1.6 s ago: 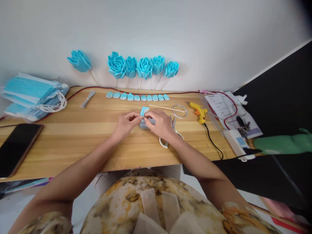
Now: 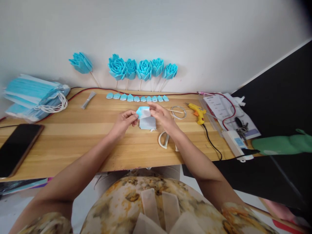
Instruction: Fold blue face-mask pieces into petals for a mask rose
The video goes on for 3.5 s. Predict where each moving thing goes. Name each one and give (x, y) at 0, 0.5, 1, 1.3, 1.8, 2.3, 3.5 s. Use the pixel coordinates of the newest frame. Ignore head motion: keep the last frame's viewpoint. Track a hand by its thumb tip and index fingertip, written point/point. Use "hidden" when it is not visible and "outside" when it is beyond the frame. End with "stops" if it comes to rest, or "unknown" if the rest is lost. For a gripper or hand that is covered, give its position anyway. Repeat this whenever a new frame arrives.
small blue face-mask piece: (143, 112) (146, 118) (143, 119) stops
right hand: (150, 111)/(147, 105) (147, 116)/(148, 115) (147, 115)/(144, 112) (146, 117)/(146, 117) (152, 114)/(148, 113) (144, 118)/(142, 116) (146, 117)/(144, 119)

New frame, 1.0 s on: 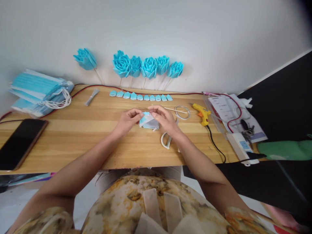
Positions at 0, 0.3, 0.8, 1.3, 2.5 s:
right hand: (150, 114)/(148, 110) (149, 116)/(150, 116) (155, 113)/(152, 112) (147, 117)/(145, 114) (149, 116)/(147, 118)

